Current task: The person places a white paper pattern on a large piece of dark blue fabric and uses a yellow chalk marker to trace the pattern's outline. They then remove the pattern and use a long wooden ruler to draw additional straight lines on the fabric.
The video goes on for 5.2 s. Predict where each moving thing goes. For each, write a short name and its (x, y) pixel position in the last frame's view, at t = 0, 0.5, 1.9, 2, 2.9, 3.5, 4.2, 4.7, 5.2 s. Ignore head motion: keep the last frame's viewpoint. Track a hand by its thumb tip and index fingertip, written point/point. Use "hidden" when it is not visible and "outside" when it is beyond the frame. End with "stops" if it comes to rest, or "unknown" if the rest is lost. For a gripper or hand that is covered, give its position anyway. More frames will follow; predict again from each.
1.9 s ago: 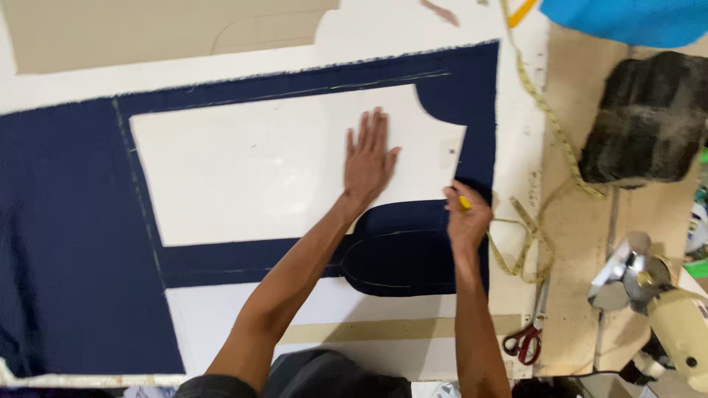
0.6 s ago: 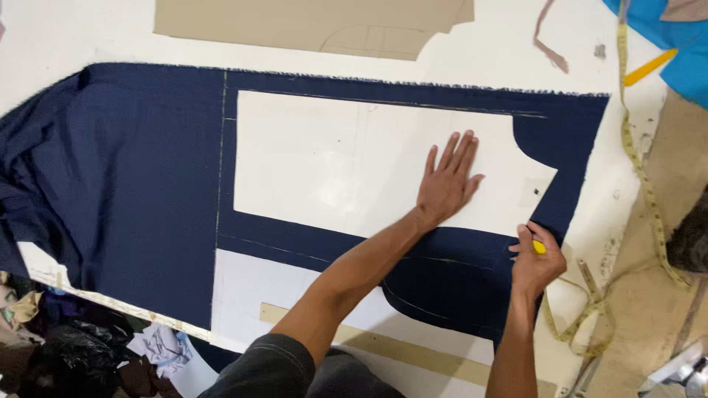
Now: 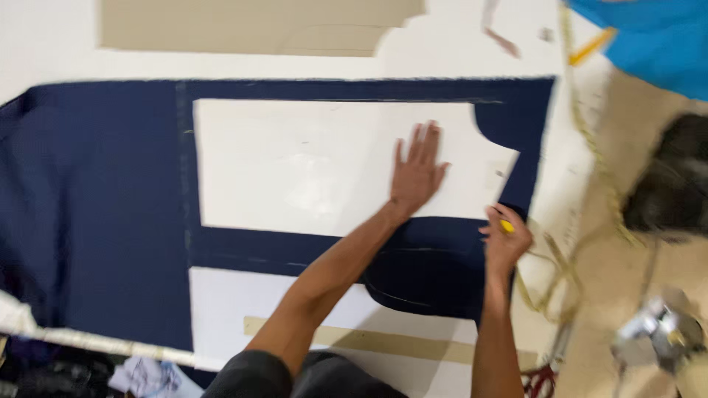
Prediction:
cream-white paper pattern: (348, 166) (341, 169) (333, 169) stops
round yellow chalk marker: (507, 226) (506, 226) (491, 129) (492, 129) (486, 109) (494, 125) (499, 127) (514, 134) (520, 135)
left hand: (447, 163)/(438, 127) (458, 154)/(455, 125) (464, 158)/(468, 127) stops
right hand: (489, 209)/(496, 204) (488, 209)/(494, 204) (490, 133)/(494, 113) (490, 133)/(495, 113) (484, 111)/(490, 92) (493, 128)/(498, 110) (501, 133)/(501, 114) (516, 136)/(519, 130) (520, 137)/(523, 135)

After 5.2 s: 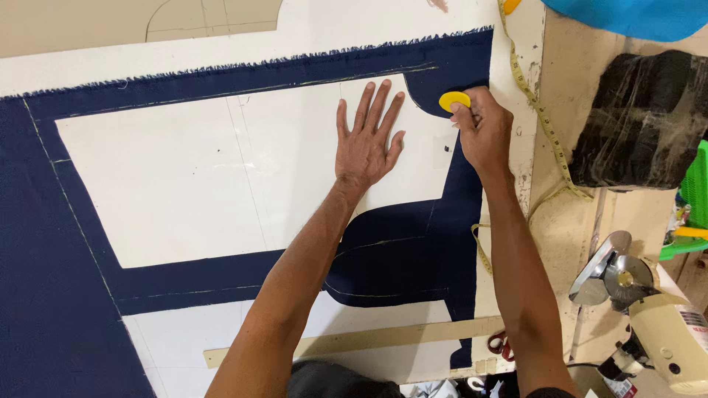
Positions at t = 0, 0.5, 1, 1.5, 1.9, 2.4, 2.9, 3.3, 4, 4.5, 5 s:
cream-white paper pattern: (257, 172) (257, 172) (257, 172) (257, 172) (248, 193) (296, 217) (323, 211) (334, 202) (340, 204) stops
round yellow chalk marker: (455, 102) (438, 103) (425, 97) (458, 104) (462, 235) (475, 228) (503, 232) (513, 230) (520, 225) (523, 223) (529, 223)
left hand: (402, 133)/(401, 96) (401, 133)/(405, 98) (402, 132)/(408, 99) (401, 133)/(408, 99) (357, 173)/(337, 133) (325, 230)/(294, 198) (350, 225)/(330, 196) (360, 220)/(340, 190) (367, 223)/(346, 193) (397, 186)/(388, 149) (401, 187)/(391, 149)
right hand: (455, 104)/(457, 101) (440, 106)/(442, 98) (429, 101)/(431, 96) (461, 112)/(461, 108) (449, 224)/(446, 213) (451, 221)/(476, 214) (479, 223)/(505, 213) (491, 220)/(515, 211) (499, 215)/(520, 205) (502, 213)/(523, 204) (514, 212)/(532, 199)

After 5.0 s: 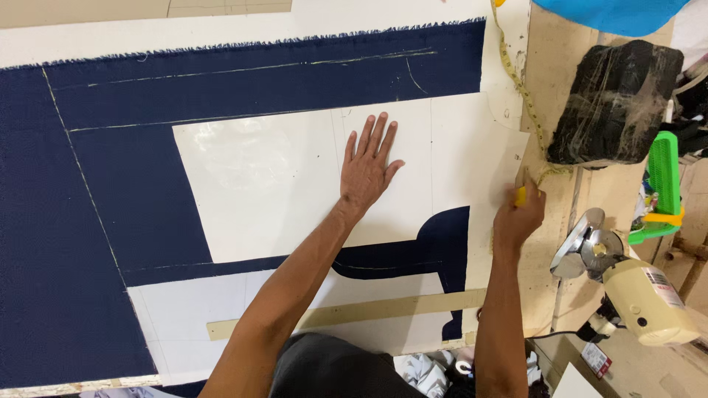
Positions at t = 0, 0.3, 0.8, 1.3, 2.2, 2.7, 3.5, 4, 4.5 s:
round yellow chalk marker: (520, 197) (460, 132) (406, 93) (418, 95) (447, 88) (437, 89) (451, 82) (438, 82) (442, 90)
left hand: (404, 162)/(396, 126) (405, 162)/(396, 124) (406, 160)/(398, 123) (408, 162)/(402, 122) (407, 161)/(401, 122) (407, 161)/(402, 122) (407, 165)/(402, 117) (403, 173)/(414, 87) (405, 173)/(418, 88)
right hand: (506, 187)/(522, 175) (459, 133)/(459, 123) (408, 95)/(408, 88) (422, 97)/(422, 90) (447, 90)/(445, 86) (439, 92)/(442, 83) (450, 88)/(453, 81) (438, 86)/(443, 78) (445, 95)/(446, 84)

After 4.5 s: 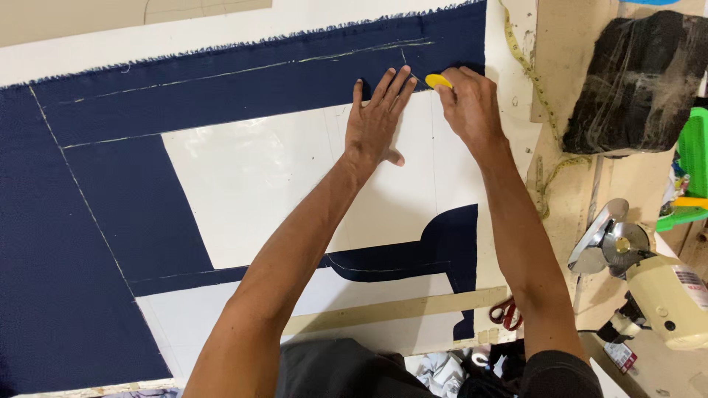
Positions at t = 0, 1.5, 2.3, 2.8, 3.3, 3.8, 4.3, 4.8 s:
cream-white paper pattern: (345, 179) (330, 193) (158, 252) outside outside hidden hidden hidden
bluish-white paper pattern: (304, 314) (304, 314) (304, 314) (304, 314) (304, 314) (304, 314) (304, 314) (287, 282)
long wooden ruler: (363, 314) (363, 314) (363, 314) (363, 314) (363, 314) (363, 314) (346, 276) (350, 256)
round yellow chalk marker: (438, 82) hidden (394, 332) (363, 329) (348, 350) (361, 327) hidden hidden
left hand: (403, 172)/(412, 81) (248, 233)/(190, 240) (114, 378)/(94, 371) (30, 260)/(16, 254) outside outside (188, 320)/(161, 321) (195, 304)/(164, 308)
right hand: (441, 87)/(442, 75) (492, 217)/(501, 201) (388, 316)/(382, 312) (353, 314)/(351, 311) (345, 323)/(344, 316) (364, 306)/(365, 299) (340, 286)/(341, 265) (331, 276)/(335, 269)

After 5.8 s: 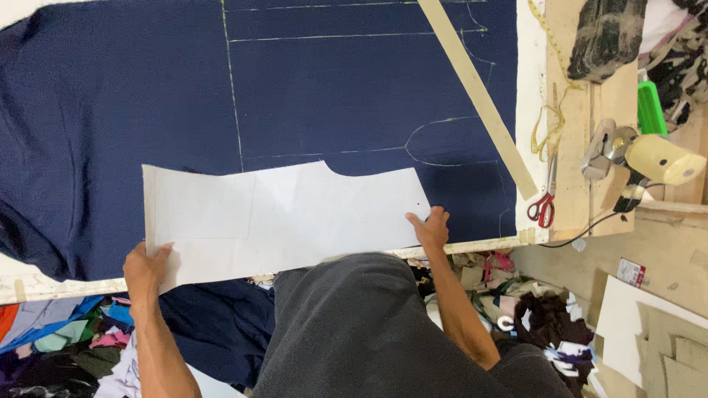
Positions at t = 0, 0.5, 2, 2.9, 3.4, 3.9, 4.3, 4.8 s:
bluish-white paper pattern: (285, 221) (282, 214) outside hidden hidden hidden hidden hidden
long wooden ruler: (476, 88) (476, 88) (443, 55) (439, 157) (368, 185) (370, 199) (399, 166) (415, 145)
round yellow chalk marker: hidden hidden hidden (529, 219) (505, 153) (517, 151) (527, 150) (538, 149)
yellow measuring tape: (559, 94) (559, 94) (559, 94) (559, 94) (559, 94) (581, 95) (588, 96) (588, 96)
left hand: (169, 243)/(156, 245) (158, 241)/(153, 241) (234, 178)/(230, 171) (431, 161)/(444, 164) (339, 190)/(337, 188) (331, 209)/(329, 208) (356, 177)/(353, 175) (379, 153)/(379, 159)
right hand: (407, 217)/(431, 210) (405, 215)/(421, 210) (486, 150)/(510, 136) (510, 223)/(502, 213) (492, 157)/(487, 158) (559, 125)/(558, 113) (503, 158)/(512, 143) (521, 140)/(532, 136)

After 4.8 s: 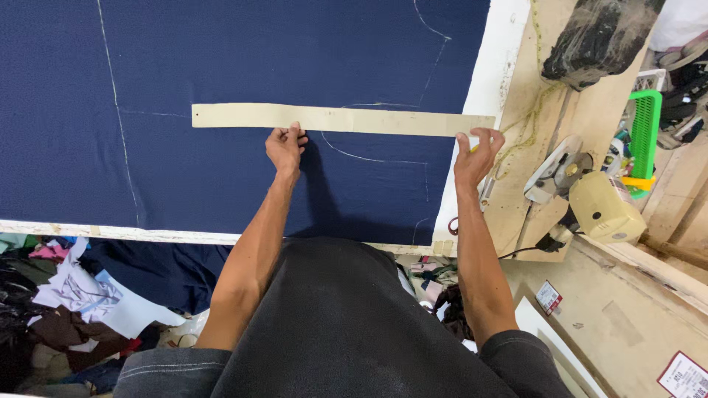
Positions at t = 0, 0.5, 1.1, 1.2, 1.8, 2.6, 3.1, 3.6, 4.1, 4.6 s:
round yellow chalk marker: (475, 148) (482, 149) (482, 151) (482, 152) (485, 152) (485, 153) (485, 152) (440, 132) (356, 117) (349, 118)
left hand: (295, 124)/(298, 129) (295, 124)/(297, 132) (296, 127)/(296, 136) (296, 127)/(296, 137) (297, 128)/(296, 138) (297, 131)/(293, 141) (363, 161)/(363, 133) stops
right hand: (459, 134)/(472, 132) (464, 139)/(495, 125) (465, 140)/(498, 127) (465, 140)/(498, 127) (464, 142)/(497, 128) (464, 144)/(496, 128) (464, 144)/(496, 129) (435, 131)/(441, 123) (361, 118)/(361, 112) (357, 118)/(357, 114)

